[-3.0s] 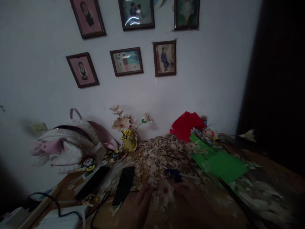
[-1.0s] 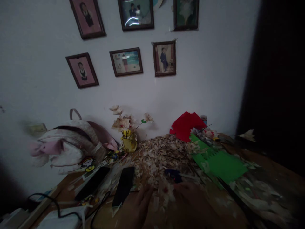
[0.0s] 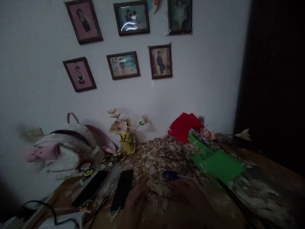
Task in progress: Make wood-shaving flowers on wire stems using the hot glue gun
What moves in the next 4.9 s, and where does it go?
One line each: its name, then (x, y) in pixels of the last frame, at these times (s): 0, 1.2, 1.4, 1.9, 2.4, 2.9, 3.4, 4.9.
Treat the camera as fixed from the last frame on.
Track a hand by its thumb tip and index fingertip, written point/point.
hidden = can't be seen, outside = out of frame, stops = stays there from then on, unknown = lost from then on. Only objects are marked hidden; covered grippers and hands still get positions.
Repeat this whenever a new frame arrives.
left hand: (147, 191)/(151, 190) (154, 194)/(155, 196) (154, 194)/(155, 198) (154, 195)/(155, 198) (155, 195)/(156, 198) (154, 195)/(156, 198) (154, 196)/(156, 198) (141, 199)/(147, 191)
right hand: (174, 180)/(171, 186) (168, 195)/(170, 199) (168, 196)/(170, 200) (168, 196)/(170, 201) (168, 197)/(170, 202) (168, 197)/(170, 201) (169, 198)/(170, 202) (169, 193)/(168, 196)

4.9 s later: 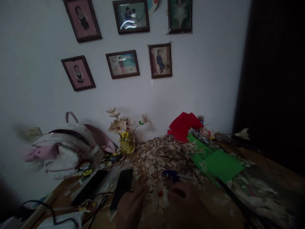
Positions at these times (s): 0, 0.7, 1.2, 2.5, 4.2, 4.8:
left hand: (140, 198)/(147, 191) (140, 199)/(147, 191) (140, 200)/(148, 194) (141, 204)/(150, 196) stops

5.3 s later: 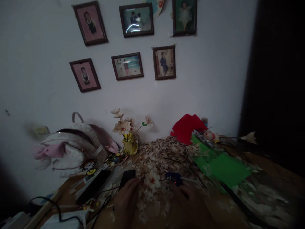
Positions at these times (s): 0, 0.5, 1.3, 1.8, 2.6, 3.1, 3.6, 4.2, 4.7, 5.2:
wood-shaving flower with red center on wire stem: (152, 181) (157, 188) (149, 194) (154, 203) (156, 185) (154, 190) (156, 189) (155, 190) stops
left hand: (137, 189)/(142, 182) (142, 190)/(146, 184) (124, 177)/(129, 176) (128, 178)/(133, 178) (147, 185)/(148, 182) (148, 185)/(148, 187) unknown

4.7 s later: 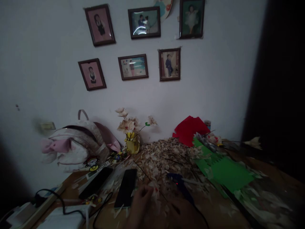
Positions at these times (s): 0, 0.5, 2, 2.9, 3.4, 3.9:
wood-shaving flower with red center on wire stem: (155, 190) (156, 191) (158, 198) (159, 199) (162, 202) (162, 202)
left hand: (154, 187)/(151, 195) (153, 186)/(150, 194) (152, 192)/(154, 191) (153, 195)/(156, 192) (155, 199)/(161, 190) (156, 198)/(161, 192)

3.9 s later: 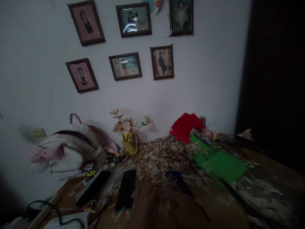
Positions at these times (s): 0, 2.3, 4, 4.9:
wood-shaving flower with red center on wire stem: (163, 201) (158, 187) (154, 190) (157, 186)
left hand: (156, 198)/(161, 191) (155, 190)/(154, 197) (153, 187)/(153, 195) unknown

